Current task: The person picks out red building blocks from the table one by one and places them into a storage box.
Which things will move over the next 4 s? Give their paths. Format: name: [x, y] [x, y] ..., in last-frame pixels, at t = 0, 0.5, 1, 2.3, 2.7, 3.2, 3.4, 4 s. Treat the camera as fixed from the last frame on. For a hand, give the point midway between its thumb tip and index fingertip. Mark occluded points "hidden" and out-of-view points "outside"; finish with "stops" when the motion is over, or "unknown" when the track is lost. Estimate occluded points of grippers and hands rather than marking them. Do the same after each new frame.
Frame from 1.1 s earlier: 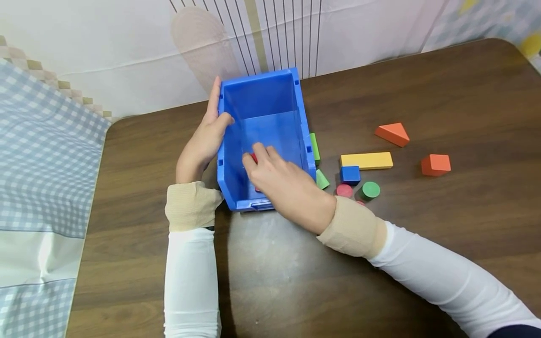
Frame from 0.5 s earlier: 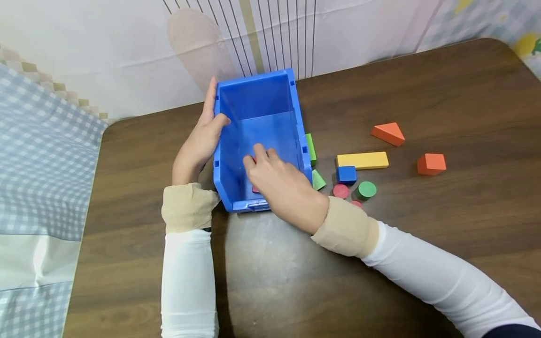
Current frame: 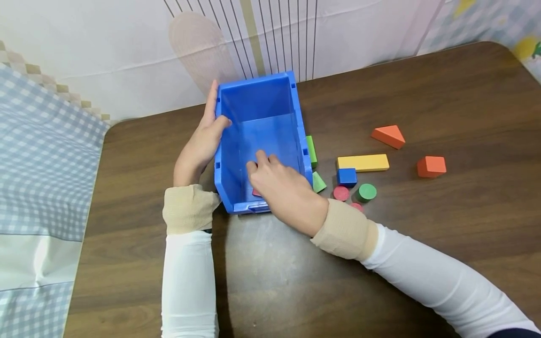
right hand: [258, 181] [259, 180] [257, 183] [249, 179] stops

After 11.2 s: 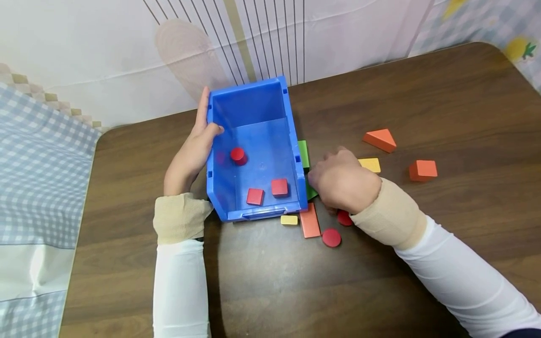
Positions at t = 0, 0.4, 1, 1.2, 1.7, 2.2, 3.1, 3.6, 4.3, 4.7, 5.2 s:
short red cylinder block: hidden hidden [328, 195] [327, 195] [328, 193] [326, 192] [323, 201] [315, 200] [294, 189] [288, 187] [282, 177]
right hand: [331, 200] [329, 196] [336, 198] [339, 198] [339, 199] [335, 200] [327, 209] [318, 209] [296, 198] [292, 197] [284, 187]

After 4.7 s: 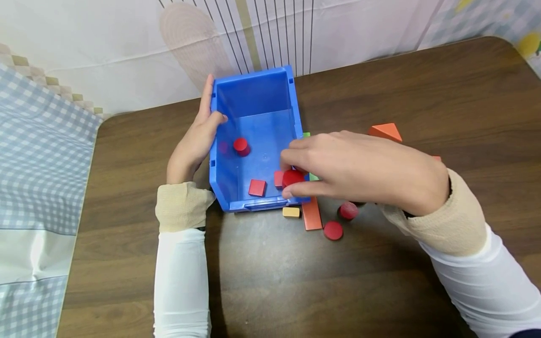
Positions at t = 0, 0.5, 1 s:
short red cylinder block: [292, 179] [287, 169] [274, 163]
right hand: [296, 190] [288, 179] [276, 173]

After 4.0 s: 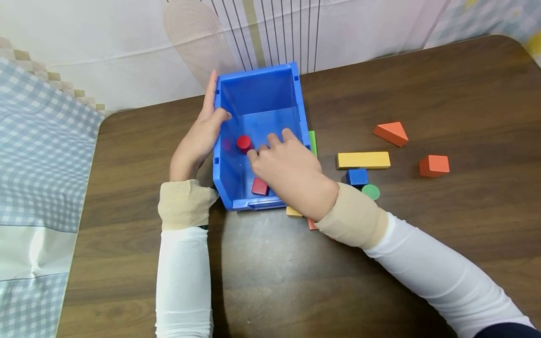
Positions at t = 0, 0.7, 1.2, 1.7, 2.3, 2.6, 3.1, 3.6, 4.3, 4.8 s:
right hand: [265, 171] [255, 171] [256, 169] [264, 173] [264, 173] [261, 177] [256, 180] [253, 186] [274, 195] [286, 196]

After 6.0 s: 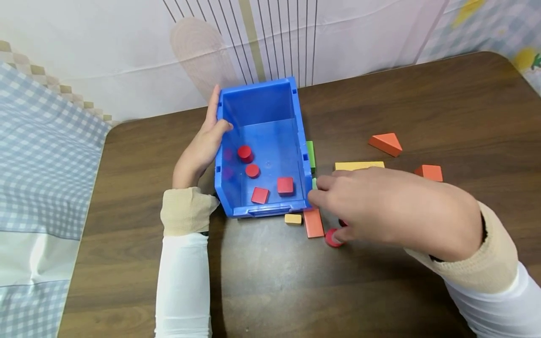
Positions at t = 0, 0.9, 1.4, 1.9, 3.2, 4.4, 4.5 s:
short red cylinder block: [334, 238] [334, 238] hidden hidden hidden [316, 222] [314, 220]
right hand: [325, 224] [334, 238] [328, 234] [327, 232] [327, 237] [321, 222] [327, 217]

